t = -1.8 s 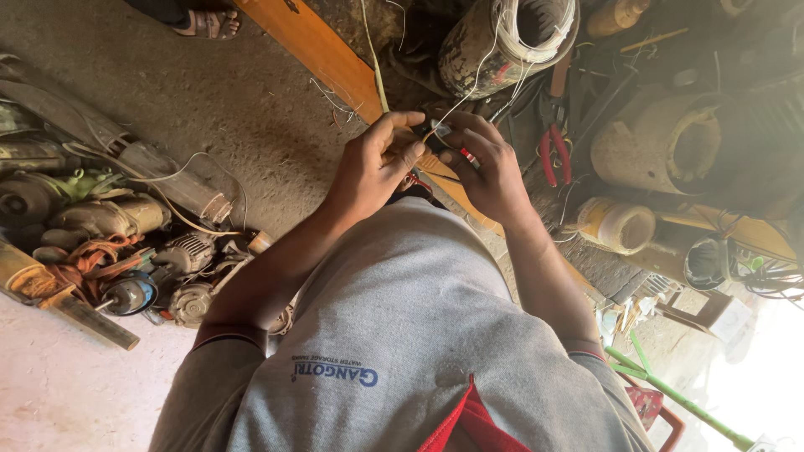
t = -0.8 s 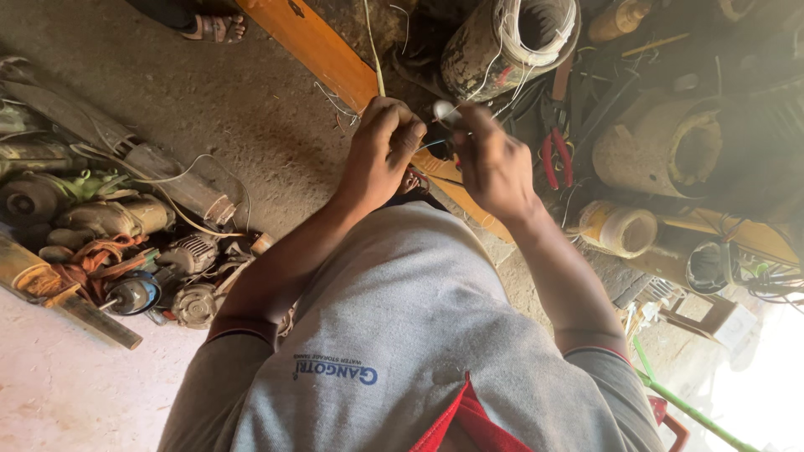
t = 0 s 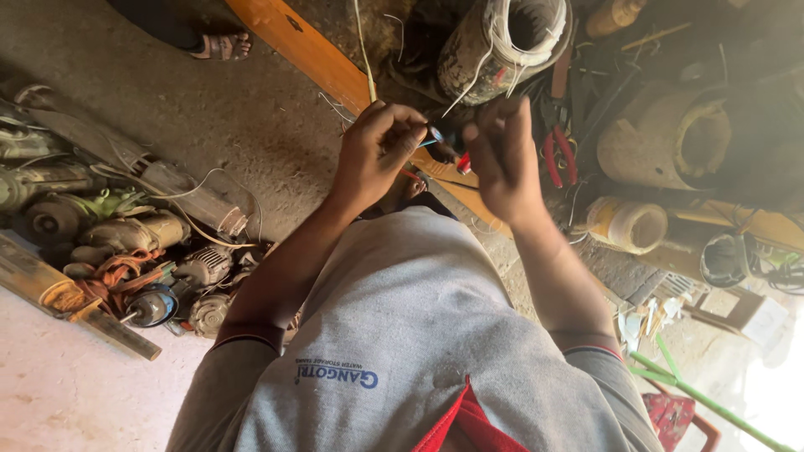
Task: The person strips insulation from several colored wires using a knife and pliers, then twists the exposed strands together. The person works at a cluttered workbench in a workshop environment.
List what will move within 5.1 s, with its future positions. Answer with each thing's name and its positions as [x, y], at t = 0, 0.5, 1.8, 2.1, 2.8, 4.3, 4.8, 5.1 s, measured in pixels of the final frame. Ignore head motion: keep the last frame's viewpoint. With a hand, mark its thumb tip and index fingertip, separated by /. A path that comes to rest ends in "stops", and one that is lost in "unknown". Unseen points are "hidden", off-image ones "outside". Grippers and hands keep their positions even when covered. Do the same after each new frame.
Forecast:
cable with colored wire ends: [402, 136] [404, 137] [419, 132] [426, 132] [432, 129] [425, 139] [418, 129] [408, 127]
black insulating tape strip: [438, 141] [449, 108] [452, 120] [454, 131] [450, 119] [431, 125] [431, 116] [428, 106]
black insulating tape strip: [554, 112] [554, 112] [554, 112] [554, 112] hidden hidden [525, 118] [484, 76]
left hand: [418, 132]/[415, 128] [425, 125]/[422, 131] [443, 120]/[431, 109] [450, 116]/[440, 111] [452, 122]/[441, 119] [422, 138]/[414, 121] [417, 131]/[408, 114] [430, 126]/[416, 104]
right hand: [468, 125]/[479, 118] [466, 124]/[471, 121] [447, 135]/[454, 116] [445, 138]/[455, 123] [550, 127]/[559, 112] [534, 104]/[534, 102] [516, 123]/[521, 106] [472, 97]/[468, 100]

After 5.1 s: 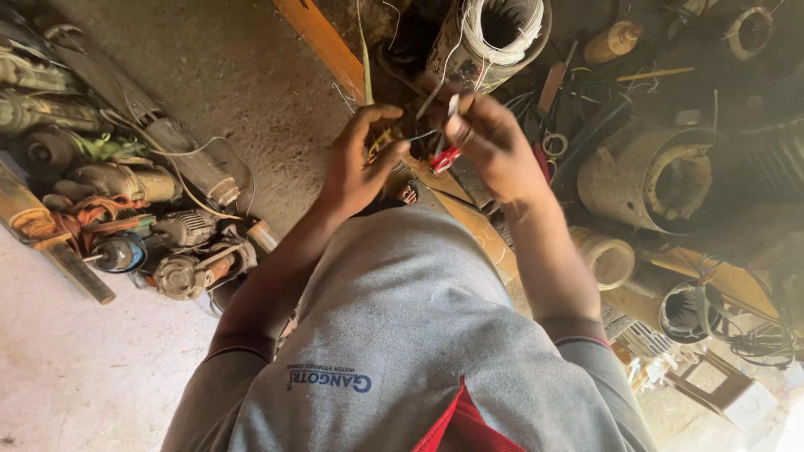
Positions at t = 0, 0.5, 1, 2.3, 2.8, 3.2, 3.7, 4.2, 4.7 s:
cable with colored wire ends: [383, 141] [371, 134] [357, 156] [361, 152] [365, 155] [371, 160] [360, 149] [368, 154] [354, 149]
black insulating tape strip: [406, 124] [401, 106] [377, 129] [385, 130] [383, 131] [394, 133] [377, 123] [389, 131] [372, 120]
black insulating tape strip: [454, 108] [475, 52] [391, 177] [390, 166] [387, 176] [394, 186] [414, 161] [401, 164] [392, 176]
left hand: [405, 145]/[395, 119] [385, 139]/[381, 114] [372, 173]/[376, 170] [379, 169]/[382, 169] [386, 176]/[384, 161] [384, 179]/[383, 167] [384, 161]/[379, 155] [390, 179]/[389, 166] [370, 158]/[367, 161]
right hand: [448, 125]/[444, 126] [471, 68]/[453, 54] [400, 180]/[404, 171] [394, 177]/[394, 168] [393, 176]/[397, 162] [406, 184]/[410, 174] [440, 178]/[436, 178] [403, 183]/[408, 180] [421, 193]/[425, 185]

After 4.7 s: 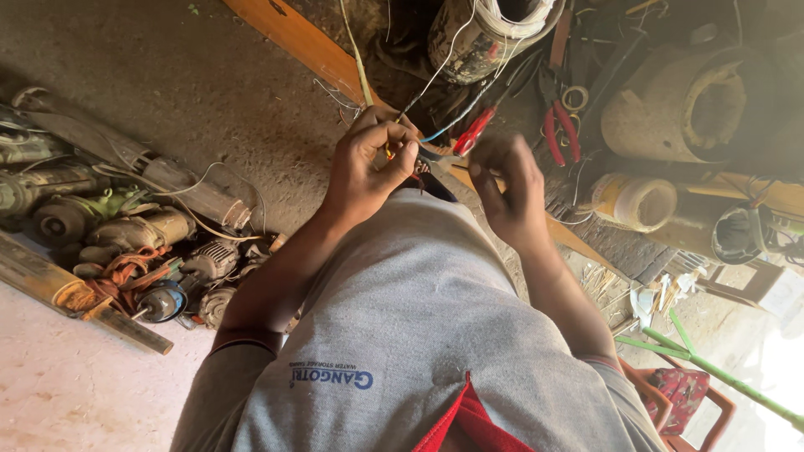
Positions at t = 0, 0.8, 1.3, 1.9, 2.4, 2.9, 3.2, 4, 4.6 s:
black insulating tape strip: [410, 107] [434, 105] [425, 116] [411, 116] hidden hidden hidden hidden hidden
black insulating tape strip: [440, 158] [488, 80] [443, 159] [427, 149] [406, 133] [393, 102] [396, 98] [428, 175] [419, 150]
left hand: [416, 146]/[412, 150] [424, 126]/[417, 118] [401, 136]/[396, 132] [392, 138]/[391, 130] [401, 142]/[397, 136] [411, 143]/[405, 137] [419, 140]/[409, 132] [410, 140]/[410, 129] [415, 134]/[409, 125]
right hand: [474, 168]/[477, 159] [484, 94]/[486, 90] [426, 144]/[430, 139] [412, 140]/[410, 131] [423, 144]/[407, 140] [409, 103]/[407, 87] [402, 103]/[404, 88] [430, 134]/[425, 141] [435, 106]/[425, 98]

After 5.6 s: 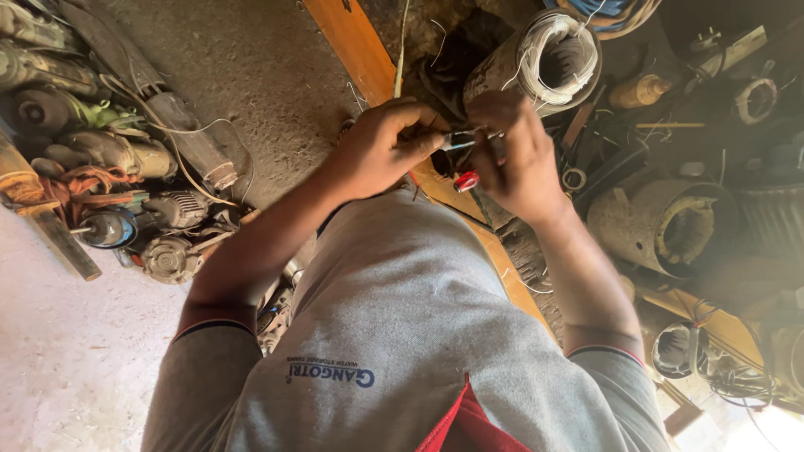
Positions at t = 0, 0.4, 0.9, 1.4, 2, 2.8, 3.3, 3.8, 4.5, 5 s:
black insulating tape strip: [443, 156] [448, 149] [453, 140] [453, 111] [449, 151] [454, 145] [444, 92] [455, 162] [458, 121] [458, 140]
right hand: [479, 129]/[475, 110] [452, 138]/[457, 123] [473, 119]/[472, 104] [470, 113]/[463, 100] [461, 143]/[458, 138] [471, 145]/[464, 128] [453, 99]/[460, 86] [464, 142]/[464, 142] [478, 114]/[476, 94] [459, 126]/[459, 119]

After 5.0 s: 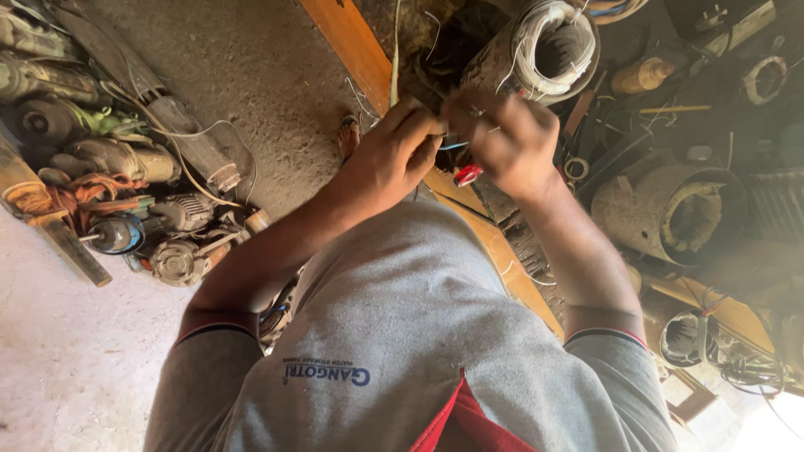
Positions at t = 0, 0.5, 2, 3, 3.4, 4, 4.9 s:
black insulating tape strip: [450, 135] [451, 154] [438, 79] [448, 87] [451, 144] [438, 99] [454, 62]
right hand: [450, 121]/[450, 114] [475, 109]/[469, 88] [444, 92]/[450, 79] [467, 96]/[457, 79] [471, 117]/[466, 93] [455, 94]/[454, 78] [466, 88]/[465, 78]

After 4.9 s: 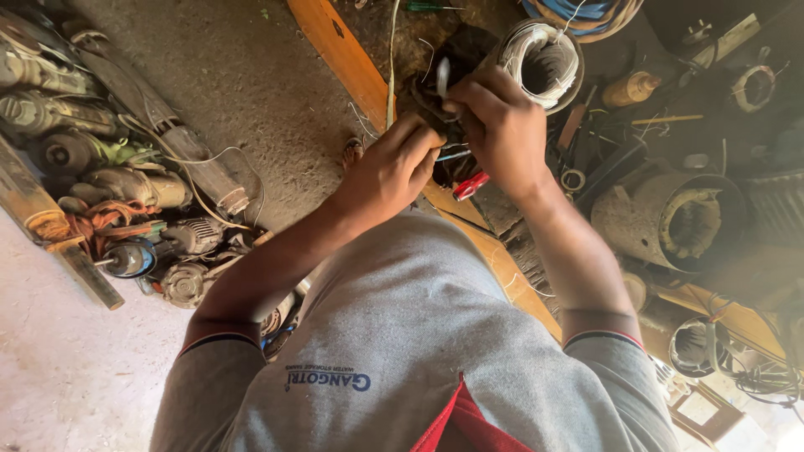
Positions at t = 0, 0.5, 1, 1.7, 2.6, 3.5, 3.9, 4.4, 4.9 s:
cable with colored wire ends: [427, 143] [422, 143] [423, 135] [430, 147] [423, 135] [415, 144] [416, 132] [419, 129] [416, 137]
black insulating tape strip: [443, 79] [448, 157] [431, 105] [453, 96] [429, 92] [435, 151] [430, 137] [432, 154] [443, 137]
left hand: [436, 152]/[434, 144] [437, 156]/[436, 154] [429, 145]/[428, 131] [442, 162]/[447, 142] [429, 144]/[430, 131] [430, 141]/[433, 128] [425, 130]/[432, 125] [426, 130]/[434, 126] [432, 135]/[431, 125]
right hand: [456, 102]/[455, 93] [471, 145]/[456, 128] [457, 108]/[455, 97] [453, 93]/[458, 73] [449, 114]/[451, 102] [442, 160]/[444, 159] [444, 164]/[450, 143] [452, 157]/[459, 141] [462, 137]/[456, 137]

